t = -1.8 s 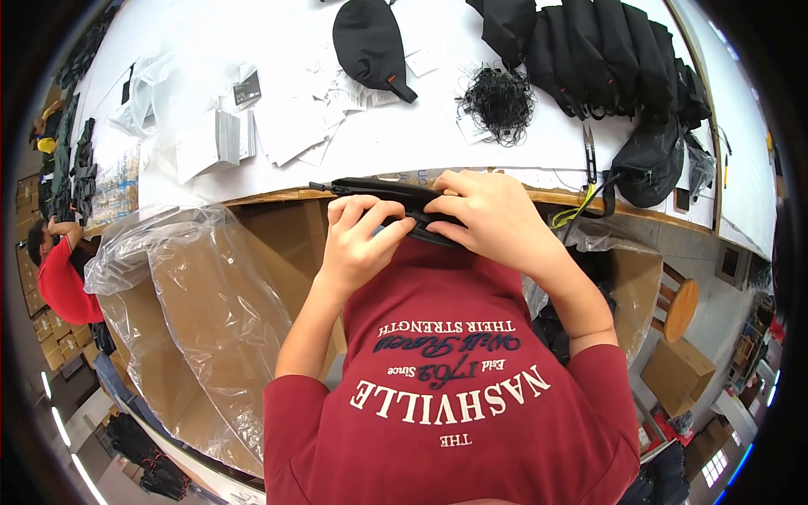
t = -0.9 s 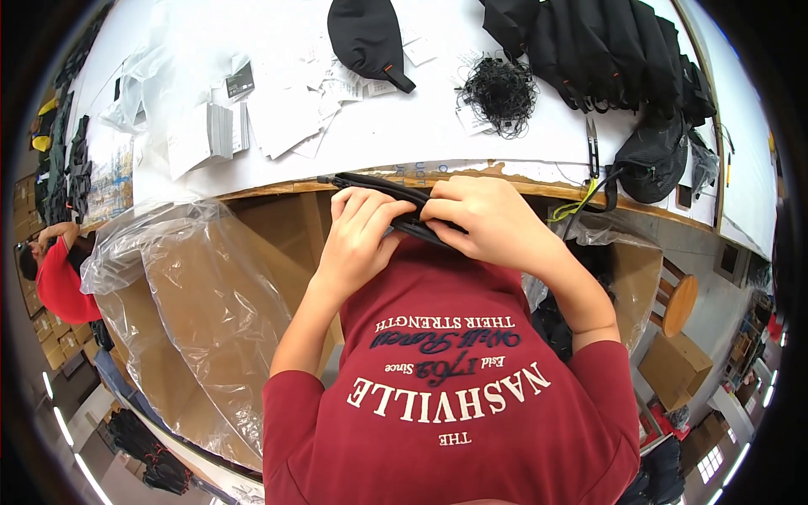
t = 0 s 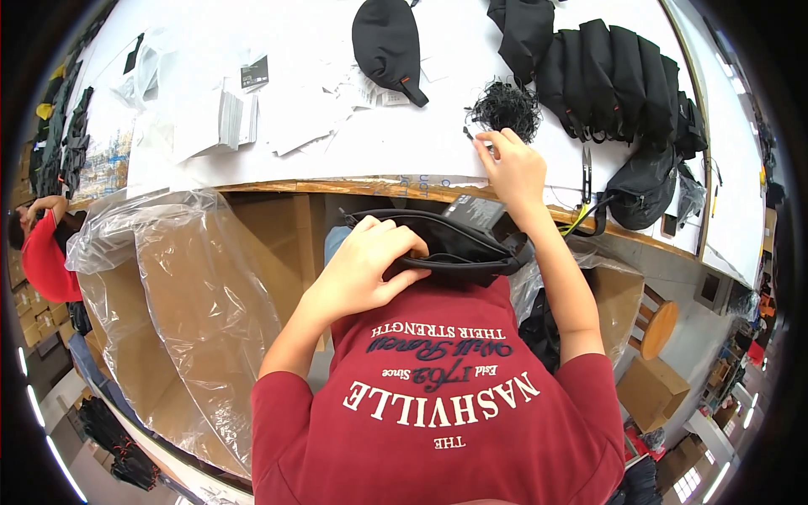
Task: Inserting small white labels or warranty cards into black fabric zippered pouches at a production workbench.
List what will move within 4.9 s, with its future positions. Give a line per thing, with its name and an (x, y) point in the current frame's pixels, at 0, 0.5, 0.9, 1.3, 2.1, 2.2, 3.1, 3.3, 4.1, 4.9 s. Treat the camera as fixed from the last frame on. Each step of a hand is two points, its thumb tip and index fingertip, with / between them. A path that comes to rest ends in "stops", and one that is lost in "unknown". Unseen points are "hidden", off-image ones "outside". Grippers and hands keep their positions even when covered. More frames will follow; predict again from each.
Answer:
black zippered pouch: (436, 244) (422, 220) (416, 235) (406, 252) (377, 229) (376, 231) (403, 251) (408, 251) (421, 220) (428, 234)
dark folded hang tag: (475, 213) hidden hidden hidden (455, 221) (445, 228) (526, 143) (465, 139) (413, 216) hidden
small white packet: (480, 131) (448, 218) (480, 220) (473, 227) hidden hidden hidden hidden hidden hidden
left hand: (423, 275)/(417, 260) (418, 257)/(418, 242) (394, 267)/(403, 252) (384, 281)/(387, 264) (355, 247)/(355, 236) (357, 251)/(359, 239) (385, 284)/(386, 269) (393, 287)/(395, 273) (405, 249)/(415, 237) (413, 238)/(411, 219)
right hand: (476, 146)/(483, 142) (474, 206)/(476, 199) (483, 232)/(463, 188) (473, 266)/(443, 196) (473, 223)/(463, 193) (447, 247)/(440, 206) (532, 150)/(516, 163) (477, 149)/(460, 168) (444, 240)/(464, 235) (440, 258)/(455, 236)

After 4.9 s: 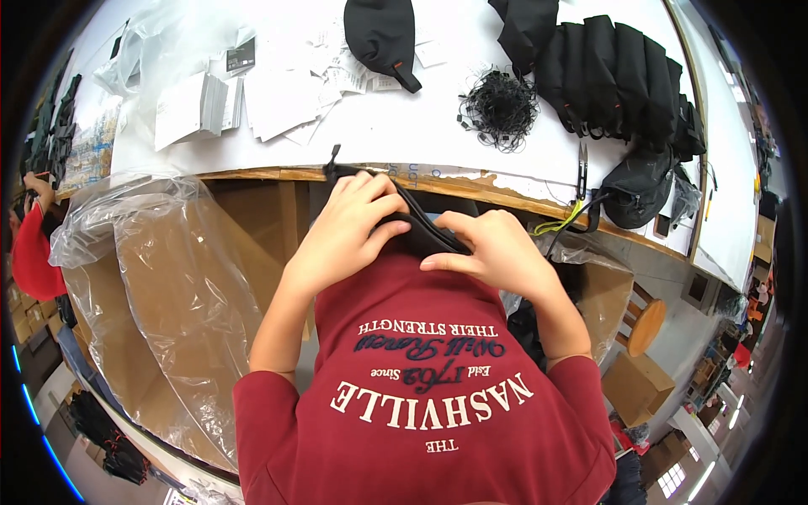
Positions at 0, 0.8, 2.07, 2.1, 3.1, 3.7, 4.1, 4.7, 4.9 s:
black zippered pouch: (417, 227) (411, 219) (415, 218) (412, 223) (428, 244) (730, 125) (681, 101) stops
black tag string: hidden hidden hidden hidden hidden hidden hidden (519, 132) (540, 121)
left hand: (401, 231)/(399, 211) (400, 202)/(406, 175) (361, 216)/(333, 163) (362, 222)/(341, 170) (367, 228)/(375, 228) (364, 221)/(372, 224) (333, 184)/(337, 182) (298, 130)/(257, 99) (295, 120)/(255, 98)
right hand: (429, 253)/(445, 230) (462, 160)/(468, 134) (452, 232)/(456, 175) (452, 235)/(458, 177) (473, 274)/(464, 247) (719, 151)/(732, 157) (676, 138)/(686, 115) (521, 136)/(530, 135) (539, 124)/(544, 126)

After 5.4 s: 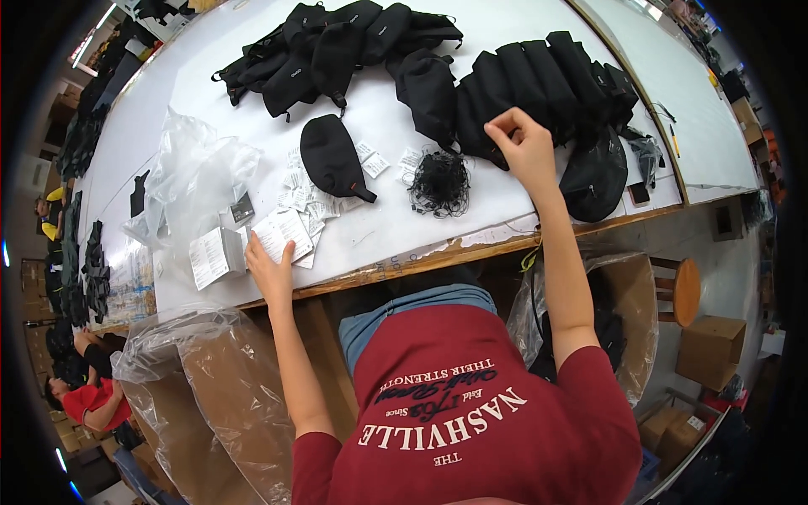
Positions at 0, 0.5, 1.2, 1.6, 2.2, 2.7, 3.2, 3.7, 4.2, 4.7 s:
folded hang tag, white inside: (283, 235) (275, 236) (329, 265) (354, 265) (372, 281) (382, 283) (386, 290) (390, 303) (391, 284) (401, 265)
black tag string: (484, 131) (481, 71) (489, 96) (461, 150) (394, 257) (397, 264) (402, 269) (398, 284) (408, 258) (413, 252)
left hand: (292, 243)/(252, 233) (282, 242)/(243, 228) (319, 273)/(317, 257) (379, 274)/(344, 248) (384, 278)/(381, 267) (385, 287)/(385, 262) (391, 291)/(390, 266) (389, 284)/(391, 281) (378, 208)/(382, 202) (416, 291)/(405, 266)
right hand: (488, 129)/(495, 130) (480, 73)/(487, 78) (498, 92)/(502, 77) (465, 152)/(463, 139) (395, 265)/(399, 248) (400, 271)/(401, 260) (403, 277)/(406, 267) (405, 287)/(407, 282) (415, 257)/(418, 257) (423, 237)/(420, 240)

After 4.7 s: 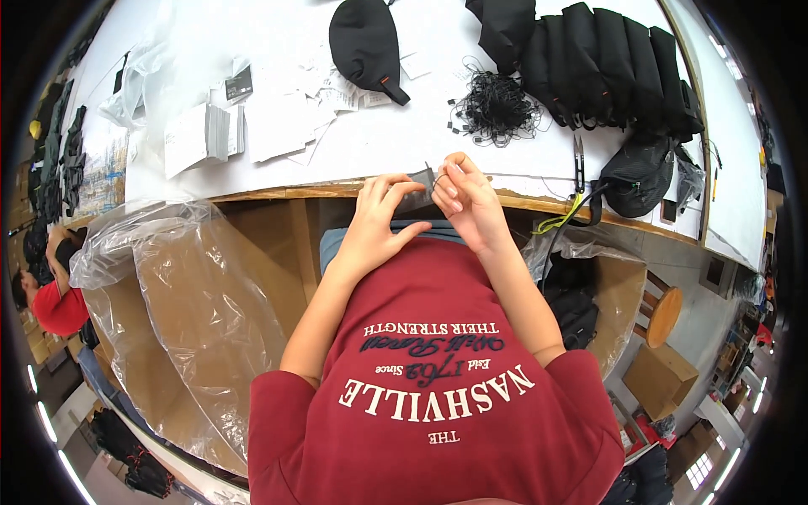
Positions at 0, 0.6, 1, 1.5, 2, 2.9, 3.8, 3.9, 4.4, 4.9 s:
black zippered pouch: (365, 45) (365, 45) (365, 45) (365, 45) (365, 45) (410, 128) (413, 135) stops
folded hang tag, white inside: (418, 188) (406, 211) (408, 210) (424, 211) (443, 202) (410, 228) (424, 206) (423, 206) (426, 197) (438, 220)
black tag string: (437, 178) (433, 186) (431, 187) (433, 178) (441, 177) (399, 191) (420, 209) (420, 213) (420, 220) (425, 219)
left hand: (424, 221)/(421, 190) (402, 206)/(402, 197) (416, 198)/(414, 185) (410, 184)/(409, 179) (429, 171)/(429, 164) (390, 194)/(387, 188) (399, 215)/(376, 147) (404, 220)/(386, 150) (411, 228)/(408, 189) (423, 228)/(415, 200)
right hand: (453, 164)/(448, 166) (440, 203)/(443, 188) (433, 203)/(441, 200) (450, 186)/(452, 186) (445, 189)/(445, 181) (408, 199)/(409, 191) (445, 213)/(442, 199) (442, 217)/(438, 202) (433, 221)/(427, 214) (430, 226)/(436, 215)

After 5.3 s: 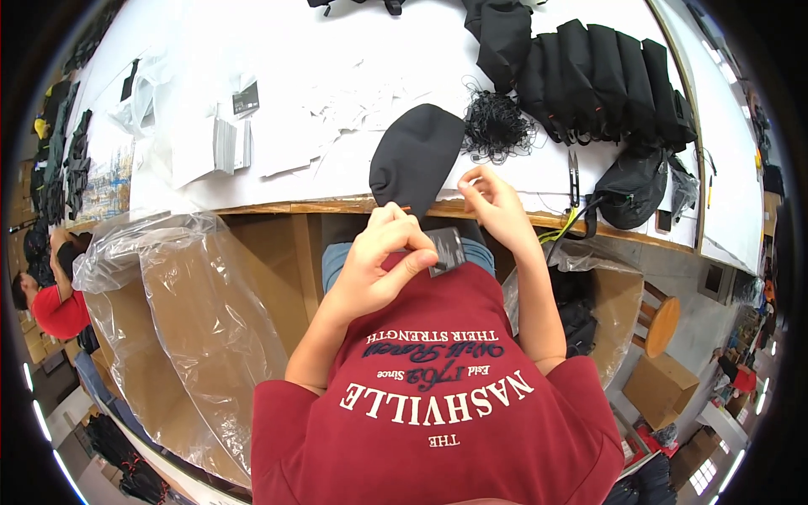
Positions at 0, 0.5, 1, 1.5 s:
black zippered pouch: (417, 157) (429, 190) (426, 216) (412, 238)
folded hang tag, white inside: (444, 250) (432, 276) hidden hidden
left hand: (436, 259)/(425, 258) (408, 223)/(419, 209) (397, 232)/(399, 228) (388, 255)/(394, 250)
right hand: (458, 184)/(455, 186) (443, 196)/(458, 205) (447, 224)/(461, 219) (442, 242)/(434, 237)

